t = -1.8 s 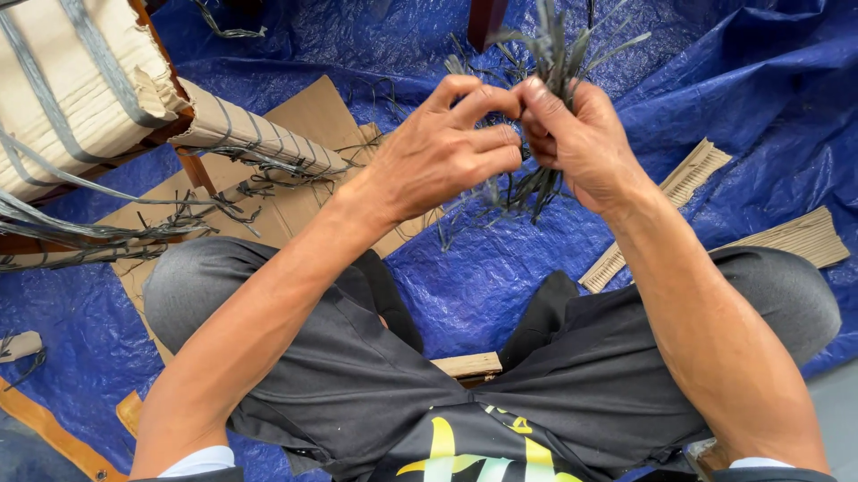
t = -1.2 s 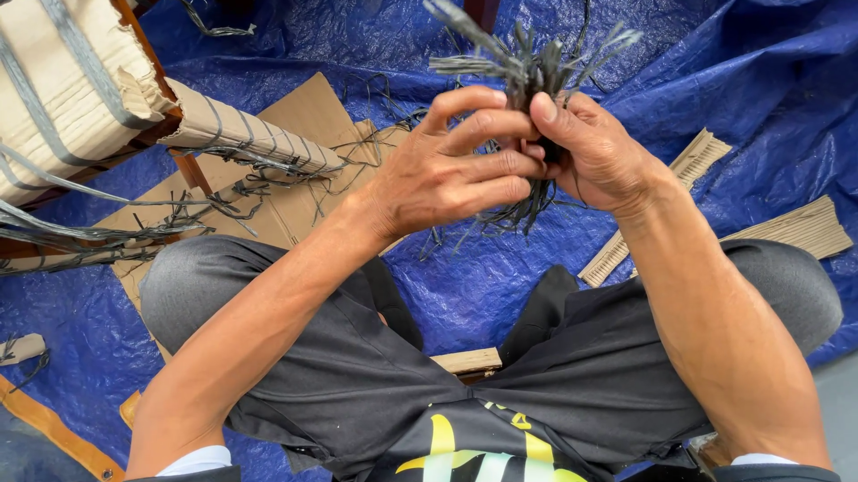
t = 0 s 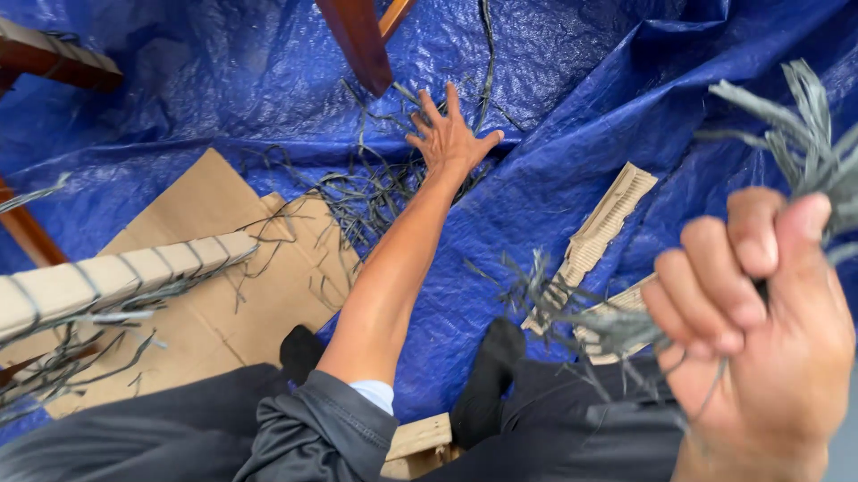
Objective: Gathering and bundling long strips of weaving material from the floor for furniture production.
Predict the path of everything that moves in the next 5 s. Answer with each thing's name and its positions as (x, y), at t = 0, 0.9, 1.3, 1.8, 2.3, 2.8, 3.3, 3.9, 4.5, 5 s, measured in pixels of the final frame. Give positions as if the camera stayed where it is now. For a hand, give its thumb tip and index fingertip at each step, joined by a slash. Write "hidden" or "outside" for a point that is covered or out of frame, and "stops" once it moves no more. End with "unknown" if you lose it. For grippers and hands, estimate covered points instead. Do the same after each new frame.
bundle of grey weaving strips: (751, 274) (679, 277) (630, 304) (547, 287) (372, 222) (286, 216) (321, 233) (307, 230) (344, 235) (398, 222)
tangled pile of loose grey strips: (382, 194) (375, 214) (348, 240) (340, 220) stops
left hand: (500, 138)/(448, 84) (432, 230)/(428, 193) (369, 260)/(369, 243) (271, 259)/(260, 246) (5, 358)/outside outside outside outside outside outside
right hand: (826, 199)/(765, 286) (746, 207)/(702, 276) (687, 226)/(710, 288) (579, 205)/(595, 263) (331, 193)/(360, 211) (258, 231)/(243, 197) (299, 240)/(299, 234) (274, 236)/(276, 212) (328, 236)/(328, 232) (350, 211)/(367, 221)

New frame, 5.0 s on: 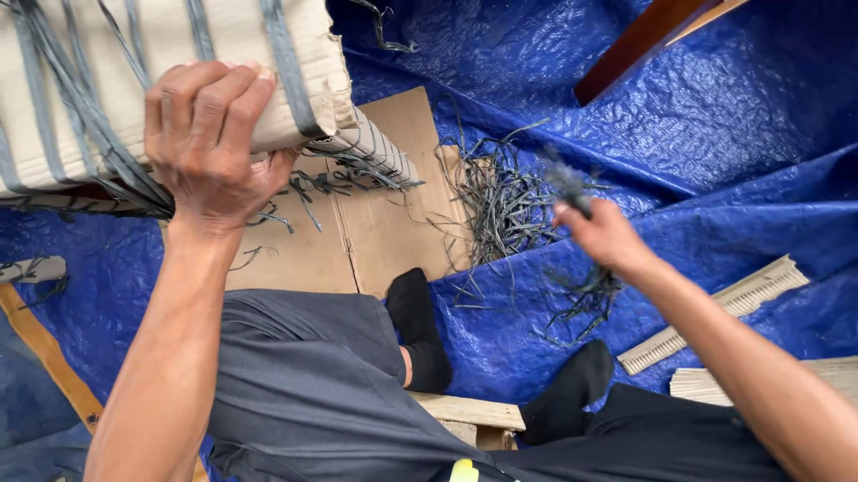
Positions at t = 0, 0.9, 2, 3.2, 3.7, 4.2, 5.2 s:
bundle of grey weaving strips: (593, 241) (778, 295) (822, 287) (720, 257) (729, 252) outside (762, 273)
small tuft of grey strips: hidden hidden hidden hidden hidden (477, 196) (642, 128)
left hand: (265, 128)/(261, 85) (497, 170)/(500, 155) (680, 267)/(645, 286) (713, 241)/(749, 205) (691, 181)/(731, 146) (487, 201)/(489, 196) (644, 143)/(655, 138)
right hand: (555, 211)/(557, 226) (777, 250)/(747, 281) (801, 251)/(762, 235) (688, 239)/(666, 232) (700, 246)/(673, 257) outside/(799, 284) (799, 230)/(757, 249)

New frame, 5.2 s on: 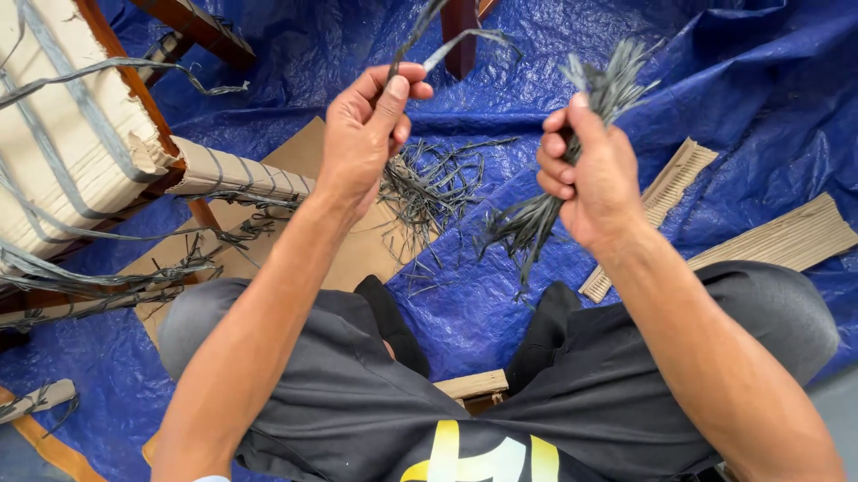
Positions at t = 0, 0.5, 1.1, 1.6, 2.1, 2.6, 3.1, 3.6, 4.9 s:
bundle of grey weaving strips: (574, 147) (576, 131) (561, 127) (548, 137) (626, 120) (635, 95) (601, 113) (549, 122) (655, 89)
small tuft of grey strips: (398, 70) (461, 161) (428, 133) (498, 197) hidden hidden hidden hidden hidden
single grey strip: hidden hidden hidden hidden hidden (394, 173) (398, 63) (503, 110) hidden
left hand: (404, 80)/(419, 73) (466, 169)/(482, 171) (433, 134)/(457, 164) (511, 206)/(507, 214) (383, 160)/(376, 151) (410, 181)/(389, 174) (397, 77)/(404, 67) (484, 130)/(485, 118) (448, 134)/(449, 124)
right hand: (581, 97)/(559, 128) (626, 74)/(575, 67) (554, 92)/(526, 118) (529, 109)/(516, 138) (654, 72)/(618, 130) (650, 53)/(620, 115) (617, 60)/(588, 108) (530, 88)/(510, 104) (661, 42)/(639, 92)

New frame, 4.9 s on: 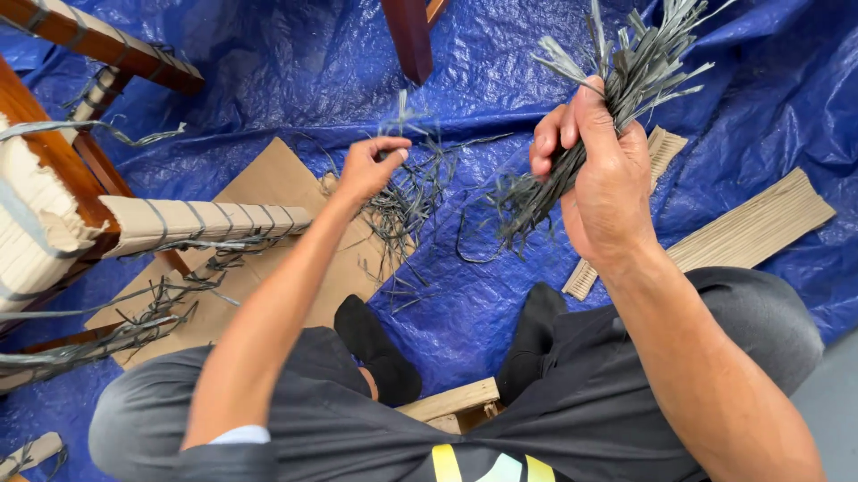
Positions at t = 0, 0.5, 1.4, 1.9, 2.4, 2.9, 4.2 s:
bundle of grey weaving strips: (590, 134) (502, 169) (485, 170) (510, 158) (504, 159) (436, 191) (588, 138)
small tuft of grey strips: (395, 145) (349, 152) (369, 167) (392, 214) (332, 190) (389, 183) hidden
left hand: (405, 155)/(406, 143) (375, 168)/(373, 150) (366, 185)/(395, 179) (407, 223)/(428, 211) (339, 181)/(313, 120) (385, 236)/(349, 140) (430, 233)/(422, 201)
right hand: (590, 86)/(574, 138) (489, 126)/(472, 149) (474, 129)/(457, 166) (504, 100)/(479, 127) (492, 111)/(474, 149) (381, 198)/(383, 195) (597, 60)/(568, 92)

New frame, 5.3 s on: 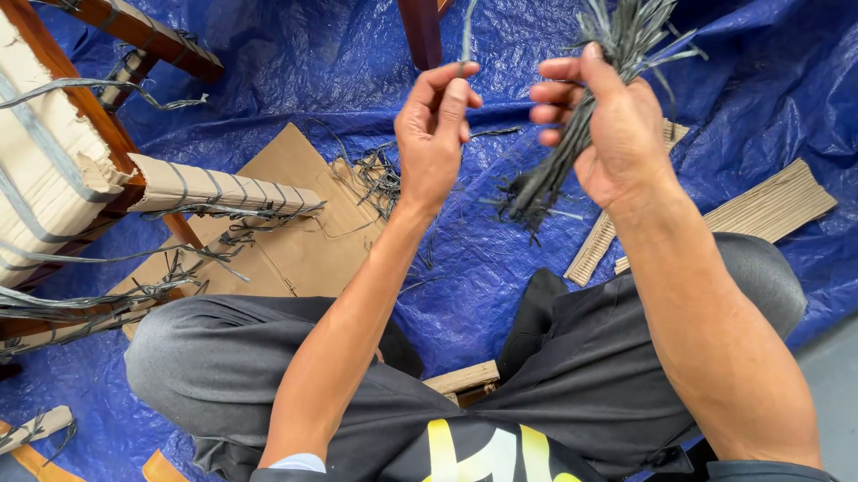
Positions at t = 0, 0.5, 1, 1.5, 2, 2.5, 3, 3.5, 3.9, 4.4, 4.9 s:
bundle of grey weaving strips: (590, 107) (653, 86) (638, 92) (628, 101) (630, 101) (622, 100) (558, 95) (601, 86) (631, 81) (625, 101) (518, 139)
single grey strip: hidden hidden hidden hidden (438, 196) (444, 131) (499, 111) hidden hidden hidden hidden
small tuft of grey strips: hidden hidden hidden hidden hidden hidden hidden hidden (443, 174) (425, 109) (433, 121)
left hand: (459, 83)/(471, 67) (487, 171)/(488, 163) (443, 223)/(435, 211) (455, 232)/(446, 221) (444, 209)/(439, 199) (435, 138)/(436, 128) (513, 109)/(506, 81) (460, 166)/(457, 158) (461, 197)/(458, 186) (425, 117)/(427, 112) (427, 146)/(430, 136)
right hand: (591, 35)/(550, 67) (694, 3)/(660, 39) (672, 6)/(641, 38) (663, 12)/(628, 42) (664, 11)/(628, 41) (629, 14)/(632, 78) (531, 86)/(520, 83) (589, 92)/(567, 97) (610, 69)/(590, 90) (620, 47)/(600, 85) (510, 101)/(478, 113)

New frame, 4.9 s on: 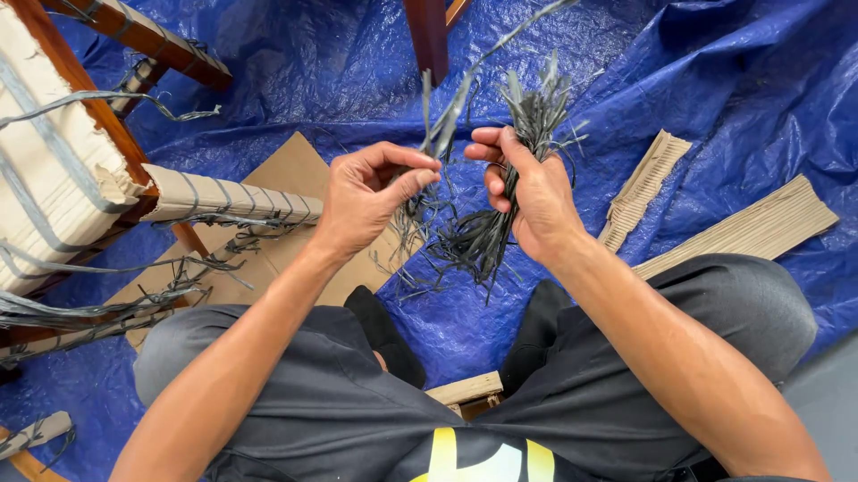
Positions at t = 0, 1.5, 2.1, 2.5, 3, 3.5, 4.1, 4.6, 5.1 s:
bundle of grey weaving strips: (516, 167) (567, 136) (522, 171) (474, 205) (559, 130) (524, 164) (659, 112) (644, 127) (590, 142)
small tuft of grey strips: (432, 150) (398, 138) (322, 108) (392, 129) (434, 189) (436, 182) hidden hidden hidden
left hand: (425, 174)/(428, 165) (399, 147)/(402, 138) (334, 110)/(330, 98) (398, 145)/(401, 137) (431, 205)/(436, 201) (433, 200)/(446, 190) (426, 209)/(430, 197) (429, 230)/(418, 209) (408, 173)/(405, 165)
right hand: (507, 130)/(477, 141) (580, 81)/(558, 112) (519, 111)/(524, 155) (477, 148)/(433, 166) (589, 75)/(543, 69) (529, 118)/(505, 129) (726, 26)/(687, 64) (649, 55)/(646, 98) (568, 89)/(587, 138)

